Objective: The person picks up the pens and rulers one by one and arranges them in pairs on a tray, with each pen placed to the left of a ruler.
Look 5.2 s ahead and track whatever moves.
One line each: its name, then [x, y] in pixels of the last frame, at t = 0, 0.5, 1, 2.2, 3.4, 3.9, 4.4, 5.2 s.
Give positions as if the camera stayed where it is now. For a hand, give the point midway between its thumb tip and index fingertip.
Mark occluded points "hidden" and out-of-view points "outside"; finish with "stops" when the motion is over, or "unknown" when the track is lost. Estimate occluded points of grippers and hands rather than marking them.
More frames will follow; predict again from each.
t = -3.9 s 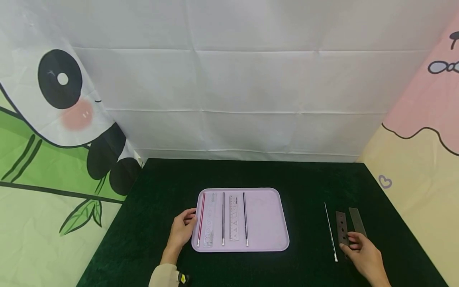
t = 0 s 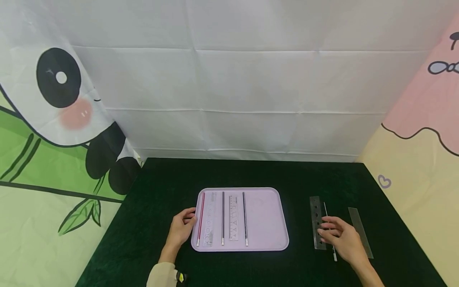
pink translucent ruler with holes: [318, 222] [308, 219] [299, 218] [279, 217] [267, 216] [262, 216] [260, 216] [257, 216]
right hand: [314, 224] [303, 221] [295, 219] [276, 218] [262, 217] [259, 217] [256, 218] [252, 218]

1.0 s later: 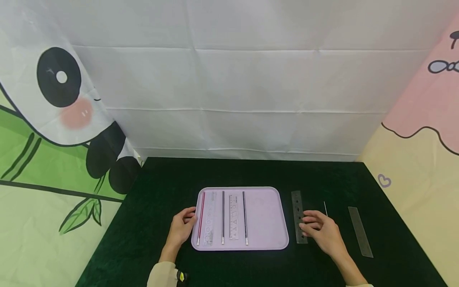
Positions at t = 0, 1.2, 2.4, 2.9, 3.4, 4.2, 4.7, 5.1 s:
pink translucent ruler with holes: [299, 217] [279, 216] [267, 216] [262, 216] [260, 216] [257, 216] stops
right hand: [295, 219] [276, 217] [262, 216] [259, 217] [256, 217] [253, 217] stops

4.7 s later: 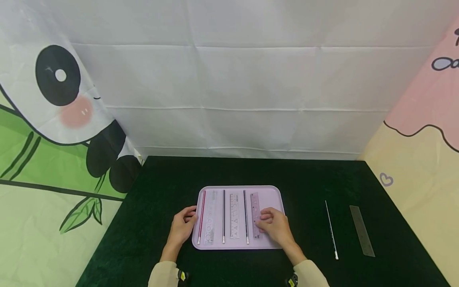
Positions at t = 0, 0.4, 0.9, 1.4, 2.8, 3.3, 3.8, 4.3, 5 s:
right hand: [252, 217] [251, 218] [251, 218] [251, 218] [262, 215] [268, 216] [273, 215] [280, 216] [291, 218]

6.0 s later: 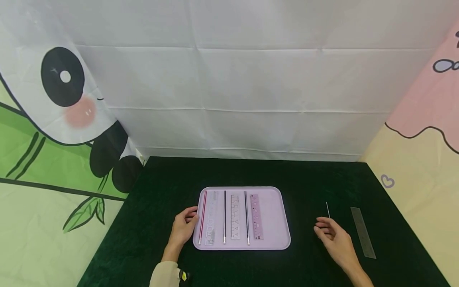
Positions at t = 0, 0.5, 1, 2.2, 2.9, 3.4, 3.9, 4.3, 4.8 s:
dark pen refill in clear wrapper: [329, 216] [329, 216] [329, 216] [336, 232] [334, 234] [333, 232] [332, 230] [329, 229] [325, 225]
right hand: [309, 223] [317, 225] [325, 229] [324, 231] [326, 232] [326, 230] [324, 229] [322, 227] [318, 225]

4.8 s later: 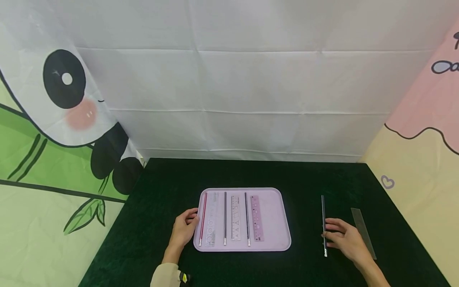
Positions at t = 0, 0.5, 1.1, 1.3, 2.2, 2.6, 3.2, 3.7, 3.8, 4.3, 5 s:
dark pen refill in clear wrapper: [324, 226] [318, 224] [311, 221] [309, 221] [299, 219] [294, 219] [287, 218] [283, 218] [281, 218] [279, 218] [274, 218]
right hand: [318, 226] [312, 224] [305, 221] [303, 221] [292, 219] [288, 219] [281, 218] [276, 218] [276, 218] [272, 218] [268, 218]

